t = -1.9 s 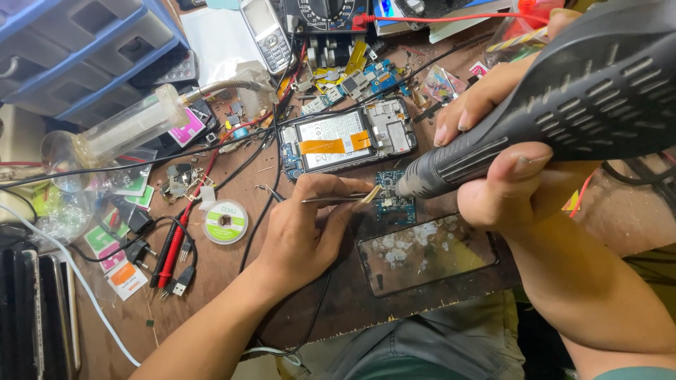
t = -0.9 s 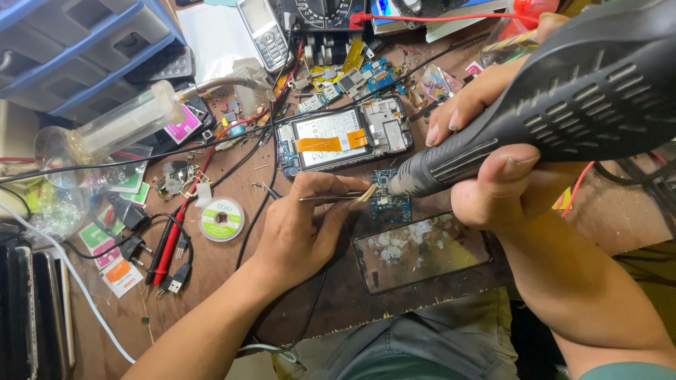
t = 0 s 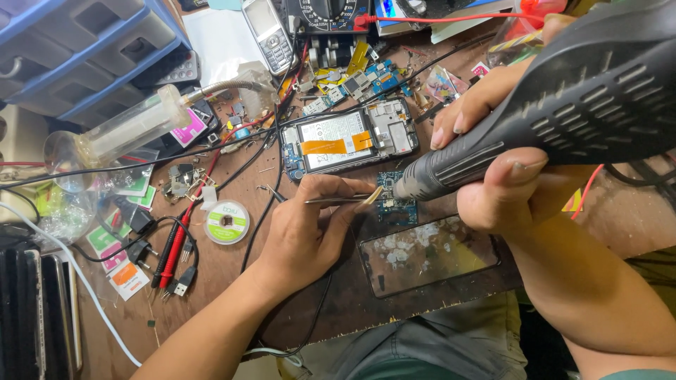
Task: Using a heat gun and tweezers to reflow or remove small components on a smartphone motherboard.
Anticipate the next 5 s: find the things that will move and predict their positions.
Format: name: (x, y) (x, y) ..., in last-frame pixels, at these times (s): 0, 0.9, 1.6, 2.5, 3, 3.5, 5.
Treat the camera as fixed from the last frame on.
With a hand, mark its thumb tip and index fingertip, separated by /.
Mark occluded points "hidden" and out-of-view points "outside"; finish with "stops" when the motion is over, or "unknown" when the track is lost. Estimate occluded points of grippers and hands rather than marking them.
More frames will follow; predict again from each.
right hand: (509, 158)/(518, 59) (523, 160)/(517, 71) (519, 156)/(502, 95) (517, 154)/(528, 64) (519, 150)/(566, 28) (515, 157)/(552, 36) (519, 151)/(534, 66)

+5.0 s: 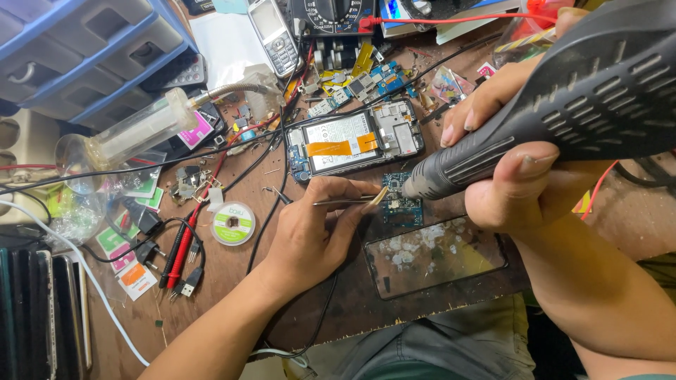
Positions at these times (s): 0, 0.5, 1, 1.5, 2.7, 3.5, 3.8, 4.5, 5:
right hand: (525, 153)/(540, 67) (527, 153)/(566, 44) (526, 153)/(552, 57) (525, 154)/(549, 49) (526, 154)/(541, 48) (527, 156)/(533, 59) (530, 153)/(535, 53) (525, 156)/(522, 81) (529, 153)/(524, 69)

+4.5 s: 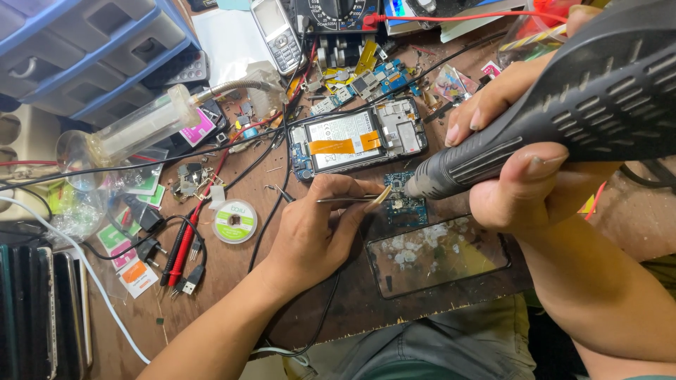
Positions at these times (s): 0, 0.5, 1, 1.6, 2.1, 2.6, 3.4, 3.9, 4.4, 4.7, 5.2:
right hand: (534, 155)/(530, 79) (539, 152)/(532, 66) (536, 152)/(524, 74) (540, 152)/(539, 61) (542, 150)/(521, 88) (540, 150)/(526, 95) (536, 156)/(551, 51) (536, 157)/(514, 103) (537, 156)/(518, 100) (539, 155)/(530, 80) (538, 160)/(521, 101)

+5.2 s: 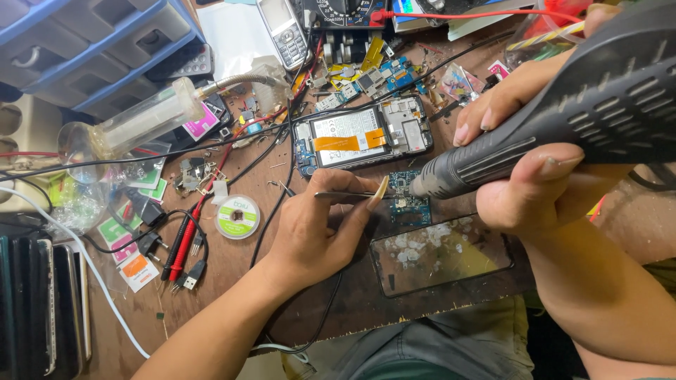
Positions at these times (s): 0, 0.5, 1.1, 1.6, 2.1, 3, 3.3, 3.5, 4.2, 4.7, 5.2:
black heat gun: (583, 112) (569, 123) (538, 129) (549, 125) (551, 125) (544, 130) (548, 127) (547, 124) (549, 125) (551, 127) (547, 133)
right hand: (551, 159)/(532, 100) (534, 173)/(499, 105) (505, 161)/(501, 77) (514, 169)/(505, 82) (517, 160)/(489, 122) (512, 165)/(497, 119) (537, 153)/(542, 51) (526, 153)/(531, 63) (527, 153)/(502, 111) (529, 155)/(505, 112) (526, 155)/(518, 102)

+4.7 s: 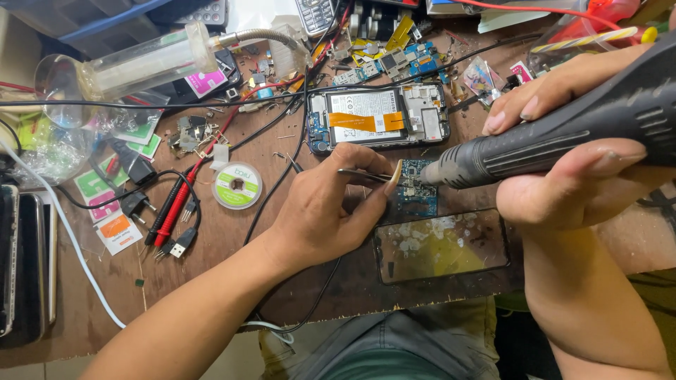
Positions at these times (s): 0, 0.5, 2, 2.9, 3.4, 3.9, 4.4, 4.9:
right hand: (611, 141)/(559, 102) (605, 142)/(577, 93) (609, 147)/(580, 63) (603, 161)/(535, 122) (601, 149)/(616, 65) (598, 151)/(554, 84) (608, 151)/(591, 45) (597, 157)/(558, 96)

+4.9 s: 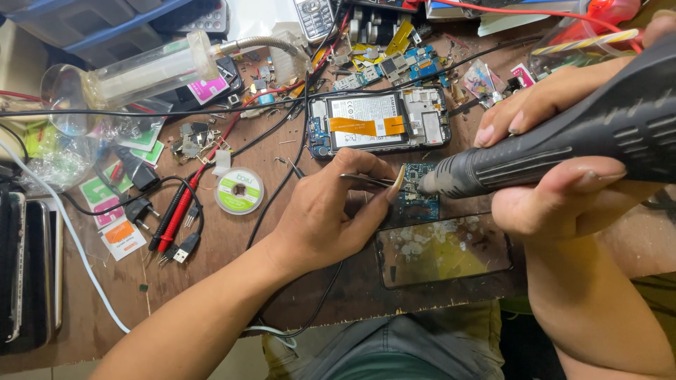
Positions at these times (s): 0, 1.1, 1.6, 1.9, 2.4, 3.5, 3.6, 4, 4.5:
black heat gun: (610, 129) (629, 121) (638, 119) (632, 117) (627, 124) (634, 115) (640, 116) (633, 122) (627, 124)
right hand: (594, 162)/(556, 100) (615, 146)/(637, 36) (592, 159)/(575, 75) (600, 157)/(597, 52) (608, 157)/(555, 113) (614, 149)/(599, 52) (623, 148)/(623, 33) (611, 158)/(547, 107) (615, 155)/(550, 116)

